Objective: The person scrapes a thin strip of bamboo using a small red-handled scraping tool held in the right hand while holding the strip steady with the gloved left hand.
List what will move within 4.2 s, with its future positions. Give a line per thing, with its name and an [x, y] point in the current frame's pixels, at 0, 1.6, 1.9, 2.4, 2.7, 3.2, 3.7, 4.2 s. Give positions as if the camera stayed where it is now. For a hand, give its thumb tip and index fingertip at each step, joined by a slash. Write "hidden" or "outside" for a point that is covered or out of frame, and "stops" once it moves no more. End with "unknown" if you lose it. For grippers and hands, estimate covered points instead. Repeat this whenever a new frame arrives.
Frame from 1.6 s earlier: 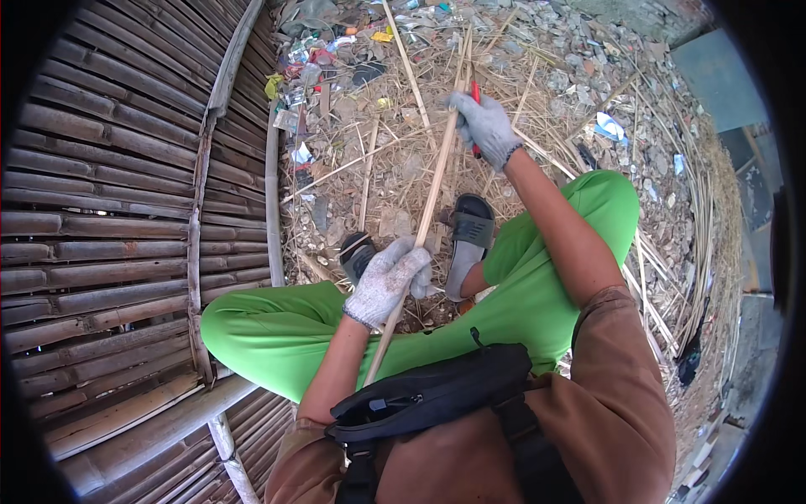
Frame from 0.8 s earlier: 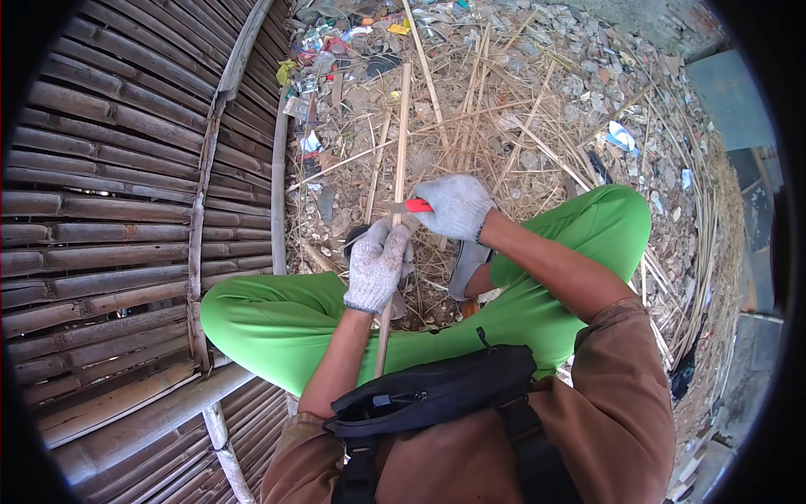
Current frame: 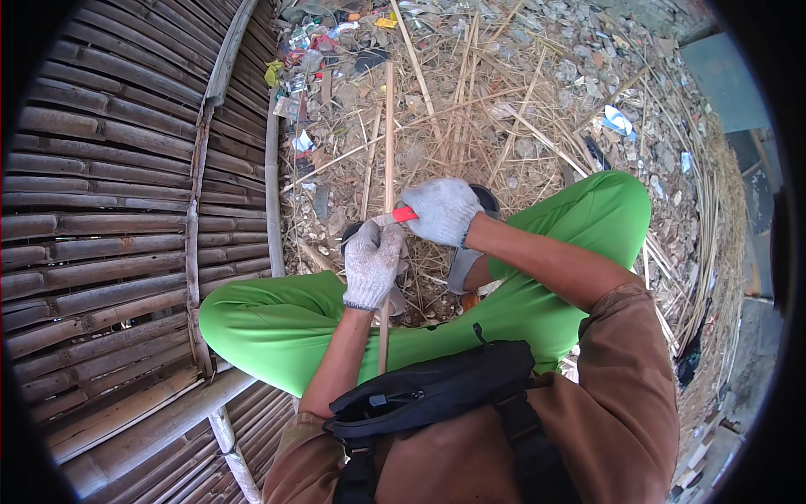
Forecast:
thin bamboo strip: [389, 208] [439, 207] [414, 208] [488, 205] [367, 139] outside [420, 139] [400, 229]
red-handled knife: [401, 215] [501, 88] [430, 148] [614, 64] [596, 89] [420, 130] [453, 96] [420, 198]
left hand: [395, 223]/[398, 237] [432, 249]/[426, 256] [418, 237]/[421, 248] [422, 307]/[423, 278] [264, 202]/[272, 185] unknown
right hand: [410, 213]/[419, 207] [491, 91]/[500, 101] [406, 162]/[424, 166] [593, 48]/[581, 56] [574, 78]/[573, 86] [392, 142]/[421, 143] [425, 96]/[423, 124] [415, 206]/[430, 206]

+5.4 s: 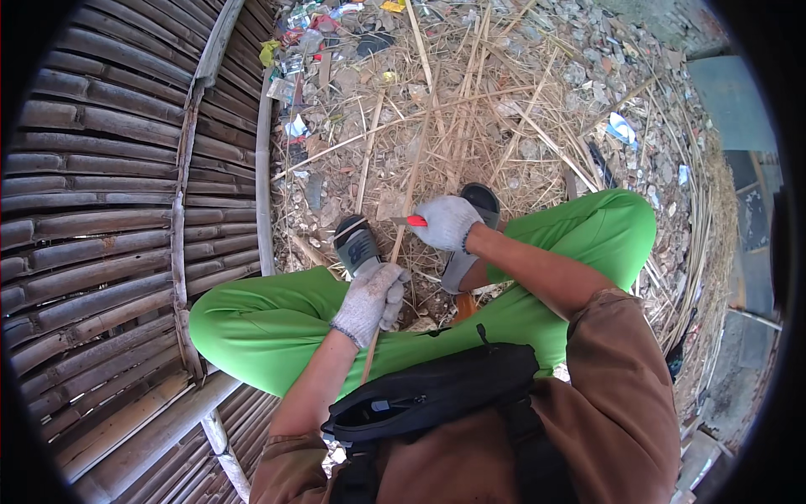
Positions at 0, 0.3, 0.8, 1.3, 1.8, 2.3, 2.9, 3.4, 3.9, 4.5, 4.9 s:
thin bamboo strip: [398, 242] [402, 238] [400, 234] [404, 230] [398, 234] [392, 235] [398, 234] [400, 228] [402, 223] [399, 225] [401, 233]
red-handled knife: [413, 220] [424, 189] [428, 179] [442, 125] [418, 204] [413, 201] [420, 208] [428, 167] [441, 123] [430, 144] [426, 179]
right hand: [416, 228]/[426, 223] [428, 197]/[437, 195] [434, 185]/[443, 184] [443, 131]/[453, 130] [423, 211]/[434, 209] [422, 204]/[431, 201] [423, 213]/[433, 211] [433, 172]/[444, 170] [445, 128]/[455, 128] [436, 151]/[448, 151] [433, 184]/[444, 183]

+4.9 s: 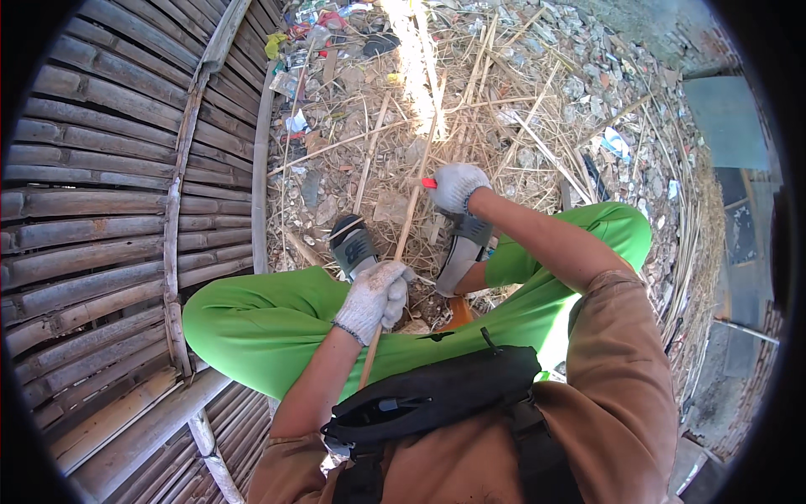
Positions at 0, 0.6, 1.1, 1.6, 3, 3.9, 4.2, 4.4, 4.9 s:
thin bamboo strip: [404, 234] [403, 224] [401, 224] [401, 238] [392, 231] [366, 273] [358, 267] [361, 261] [360, 257]
red-handled knife: [427, 183] [440, 132] [439, 127] [421, 205] [428, 141] [383, 225] [375, 255] [378, 258] [381, 250]
left hand: [400, 264]/[407, 279] [396, 265]/[404, 281] [394, 265]/[401, 275] [401, 265]/[406, 275] [389, 261]/[393, 263] [297, 313]/[313, 266] [298, 301]/[322, 269] [298, 306]/[319, 270] [304, 302]/[347, 299]
right hand: [435, 188]/[444, 188] [444, 136]/[452, 137] [439, 132]/[452, 135] [427, 211]/[441, 209] [431, 149]/[441, 149] [386, 236]/[398, 236] [378, 259]/[390, 256] [379, 264]/[389, 259] [382, 256]/[394, 253]

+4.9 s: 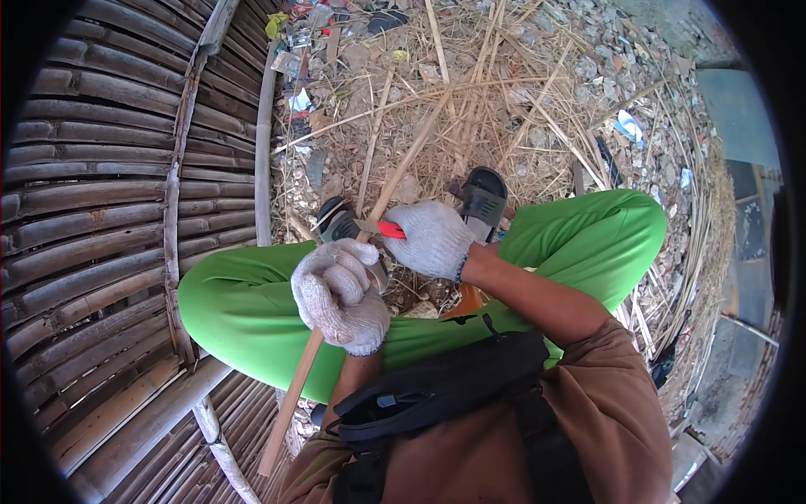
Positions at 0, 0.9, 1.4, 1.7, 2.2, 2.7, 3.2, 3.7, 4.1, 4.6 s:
thin bamboo strip: [363, 237] [358, 256] [362, 255] [364, 251] [372, 246] [377, 250] [381, 255] [388, 252] stops
red-handled knife: [388, 229] [429, 183] [416, 202] [415, 202] [401, 223] [405, 230] [408, 239] [423, 193] [411, 228] [414, 232]
left hand: [303, 286]/[349, 282] [313, 313]/[339, 273] [314, 313]/[339, 267] [318, 315]/[344, 268] [349, 313]/[366, 265] [371, 310]/[372, 274] [394, 330]/[392, 284] [407, 342]/[401, 288] [404, 343]/[403, 287] [415, 349]/[411, 290]
right hand: [388, 236]/[401, 233] [426, 193]/[438, 199] [411, 213]/[426, 215] [412, 208]/[427, 212] [406, 227]/[421, 226] [410, 238]/[427, 237] [413, 248]/[429, 248] [430, 202]/[445, 204] [420, 238]/[439, 234] [420, 243]/[442, 242]

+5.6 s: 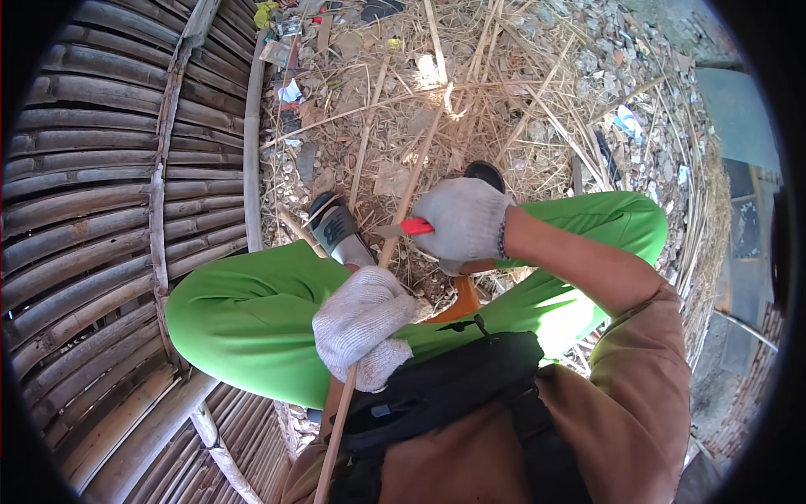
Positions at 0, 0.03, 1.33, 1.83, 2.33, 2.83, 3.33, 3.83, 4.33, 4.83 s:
thin bamboo strip: [385, 256] [386, 256] [390, 249] [418, 272] [418, 273] [421, 268] [412, 268] [411, 267] [411, 266] [409, 260]
red-handled knife: [412, 227] [414, 219] [445, 153] [435, 233] [434, 235] [447, 190] [427, 236] [432, 238] [441, 176] [452, 118]
left hand: [430, 363]/[415, 304] [430, 364]/[415, 306] [404, 341]/[401, 301] [442, 347]/[454, 314] [440, 344]/[459, 321] [439, 342]/[462, 322] [434, 340]/[453, 313] [433, 342]/[448, 311] [432, 345]/[449, 317] [437, 345]/[453, 316]
right hand: [422, 227]/[443, 224] [425, 221]/[445, 219] [441, 160]/[450, 154] [439, 246]/[454, 238] [446, 239]/[458, 233] [452, 204]/[467, 200] [435, 244]/[447, 232] [434, 252]/[446, 244] [448, 186]/[460, 178] [456, 123]/[464, 119]

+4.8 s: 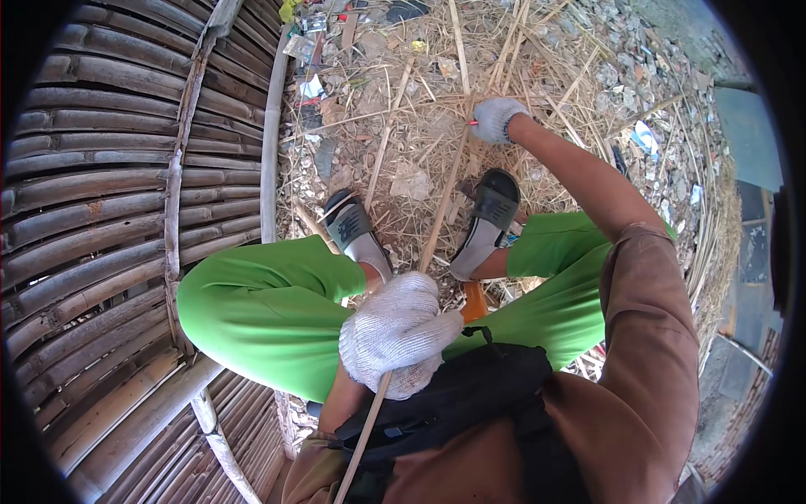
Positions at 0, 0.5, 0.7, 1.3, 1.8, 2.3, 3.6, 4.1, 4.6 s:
thin bamboo strip: [424, 262] [413, 249] [418, 259] [428, 268] [425, 264] [433, 264] [436, 265] [399, 255] [421, 269]
red-handled knife: [472, 123] [476, 112] [466, 146] [448, 236] [451, 201] [472, 128] [477, 132] [440, 162] [437, 213]
left hand: [446, 348]/[464, 320] [433, 340]/[440, 303] [436, 341]/[446, 309] [445, 341]/[459, 312] [443, 341]/[460, 313] [449, 349]/[473, 324] [453, 350]/[477, 327] [401, 332]/[400, 290] [434, 330]/[444, 305]
right hand: [476, 129]/[484, 125] [474, 118]/[483, 120] [466, 149]/[474, 150] [456, 246]/[472, 240] [463, 206]/[479, 201] [476, 134]/[487, 132] [481, 140]/[492, 138] [447, 169]/[459, 172] [440, 222]/[458, 225]

